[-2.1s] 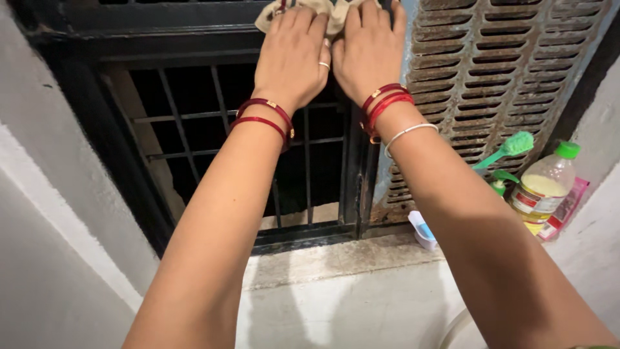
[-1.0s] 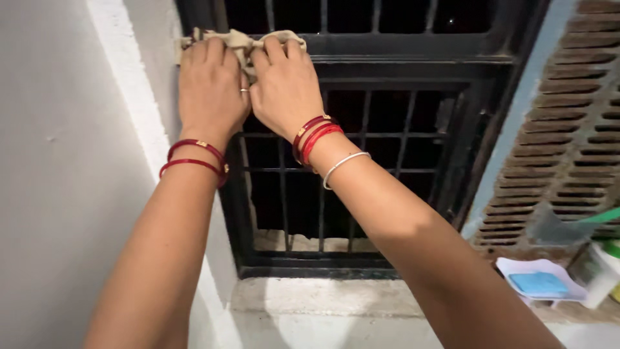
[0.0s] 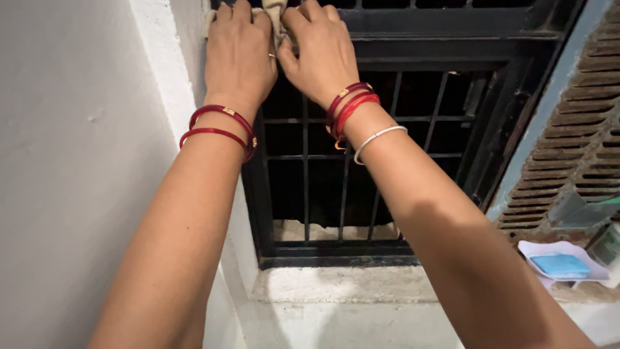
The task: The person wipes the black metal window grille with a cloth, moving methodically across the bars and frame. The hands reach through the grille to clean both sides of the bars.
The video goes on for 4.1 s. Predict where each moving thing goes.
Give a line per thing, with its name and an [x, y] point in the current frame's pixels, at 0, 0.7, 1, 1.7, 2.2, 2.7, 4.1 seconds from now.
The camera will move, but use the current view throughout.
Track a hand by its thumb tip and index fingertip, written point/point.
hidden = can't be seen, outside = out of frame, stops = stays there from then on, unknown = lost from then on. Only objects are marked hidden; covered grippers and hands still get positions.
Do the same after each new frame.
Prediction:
beige cleaning cloth: [273, 17] [287, 16] [355, 8] outside [487, 10] outside [501, 5]
left hand: [267, 44]/[258, 25] [279, 39]/[275, 25] [352, 40]/[352, 20] [513, 28]/[507, 22] [482, 28]/[478, 18] [465, 21]/[462, 15] [488, 21]/[497, 8]
right hand: [286, 40]/[287, 22] [308, 37]/[311, 26] [378, 23]/[388, 21] [536, 15]/[543, 14] [514, 44]/[524, 21] [486, 45]/[490, 21] [529, 28]/[533, 6]

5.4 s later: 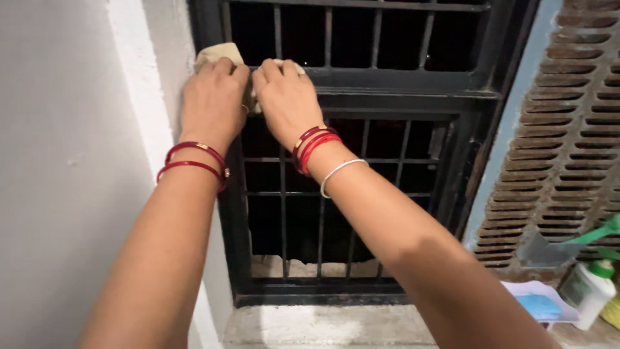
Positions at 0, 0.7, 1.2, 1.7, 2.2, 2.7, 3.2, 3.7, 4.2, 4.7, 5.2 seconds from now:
beige cleaning cloth: [246, 72] [255, 67] [326, 66] [432, 74] [444, 81] [423, 86] [357, 76] [249, 76] [250, 75] [246, 79] [267, 79]
left hand: [235, 97]/[241, 81] [250, 103]/[251, 76] [316, 100]/[325, 74] [416, 98]/[426, 80] [426, 92]/[434, 84] [397, 98]/[410, 80] [340, 96]/[354, 74] [238, 98]/[245, 85] [237, 100]/[244, 84] [239, 108]/[241, 87] [263, 103]/[262, 87]
right hand: [265, 91]/[262, 80] [281, 97]/[268, 77] [351, 98]/[340, 75] [455, 106]/[449, 81] [471, 108]/[462, 87] [459, 107]/[455, 87] [368, 112]/[373, 82] [267, 107]/[261, 82] [269, 104]/[259, 82] [269, 103]/[257, 80] [303, 105]/[288, 80]

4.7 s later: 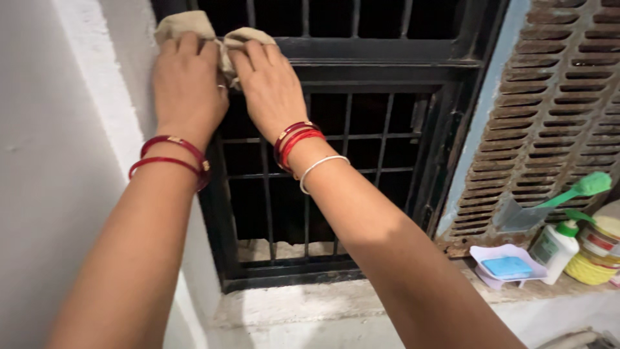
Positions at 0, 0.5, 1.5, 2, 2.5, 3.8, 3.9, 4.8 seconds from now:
beige cleaning cloth: [220, 47] [244, 46] [460, 42] [454, 66] [338, 72] [255, 142] [255, 144] [255, 153]
left hand: [214, 81]/[215, 57] [241, 74]/[238, 56] [440, 73]/[454, 62] [429, 96]/[433, 88] [318, 101]/[324, 89] [247, 149]/[241, 137] [250, 150]/[242, 140] [247, 159]/[237, 133]
right hand: [247, 74]/[233, 48] [285, 75]/[268, 47] [497, 87]/[490, 55] [468, 102]/[463, 72] [362, 100]/[352, 70] [268, 152]/[260, 129] [264, 151]/[260, 128] [264, 160]/[262, 131]

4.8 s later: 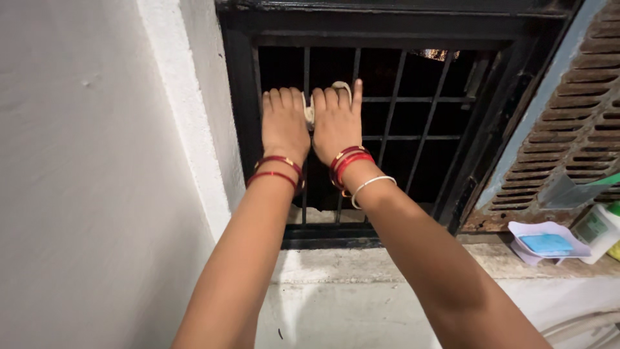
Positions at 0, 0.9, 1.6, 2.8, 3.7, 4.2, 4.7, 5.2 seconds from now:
beige cleaning cloth: [309, 111] [307, 114] [308, 96] [310, 98] [310, 96] [311, 100] [304, 104] [304, 100]
left hand: [301, 116]/[291, 89] [298, 119]/[290, 82] [300, 99]/[291, 88] [302, 104]/[295, 92] [303, 114]/[293, 89] [300, 107]/[293, 86] [294, 109]/[292, 74] [301, 115]/[296, 78]
right hand: [319, 117]/[318, 88] [317, 118]/[314, 82] [316, 111]/[318, 95] [319, 103]/[319, 94] [315, 105]/[322, 91] [318, 109]/[320, 96] [318, 108]/[314, 83] [331, 118]/[313, 97]

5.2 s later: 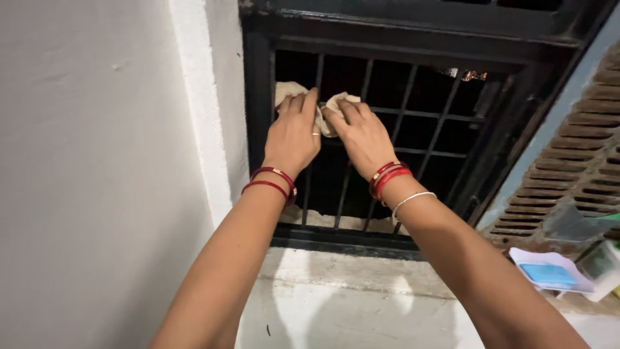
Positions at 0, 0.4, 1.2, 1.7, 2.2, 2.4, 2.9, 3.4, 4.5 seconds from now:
beige cleaning cloth: [319, 111] [324, 121] [336, 75] [337, 88] [339, 82] [339, 89] [338, 90] [337, 89] [349, 68]
left hand: [314, 125]/[313, 90] [304, 109]/[308, 103] [308, 52]/[305, 45] [318, 87]/[306, 70] [315, 74]/[310, 65] [315, 75]/[309, 66] [312, 85]/[306, 73] [313, 82]/[305, 75] [325, 47]/[321, 49]
right hand: [343, 130]/[328, 108] [351, 134]/[338, 116] [352, 68]/[367, 57] [354, 97]/[365, 79] [361, 69]/[362, 74] [360, 85]/[365, 74] [364, 81]/[371, 63] [357, 84]/[359, 75] [371, 47]/[365, 59]

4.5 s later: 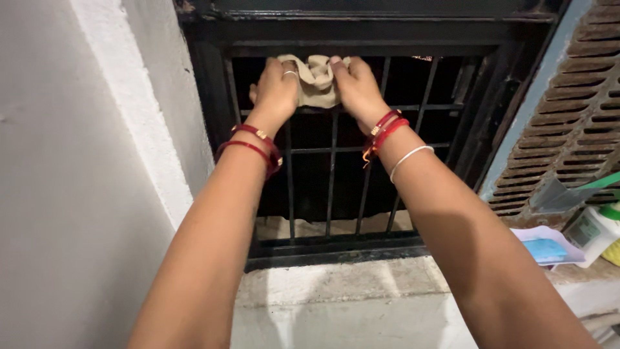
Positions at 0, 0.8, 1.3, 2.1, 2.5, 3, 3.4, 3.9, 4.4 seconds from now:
beige cleaning cloth: [314, 80] [318, 113] [358, 114] [359, 86] [354, 102] [358, 92] [357, 94] [365, 96] [365, 114]
left hand: [288, 62]/[284, 64] [287, 100]/[281, 98] [327, 104]/[317, 107] [333, 76]/[328, 74] [341, 108]/[333, 91] [337, 81]/[338, 82] [347, 81]/[331, 80] [344, 83]/[340, 85] [351, 99]/[338, 104]
right hand: [333, 58]/[329, 71] [344, 106]/[346, 95] [401, 105]/[405, 98] [381, 77]/[383, 76] [375, 99]/[383, 95] [380, 83]/[381, 84] [382, 78]/[383, 78] [382, 84]/[388, 81] [390, 111]/[393, 104]

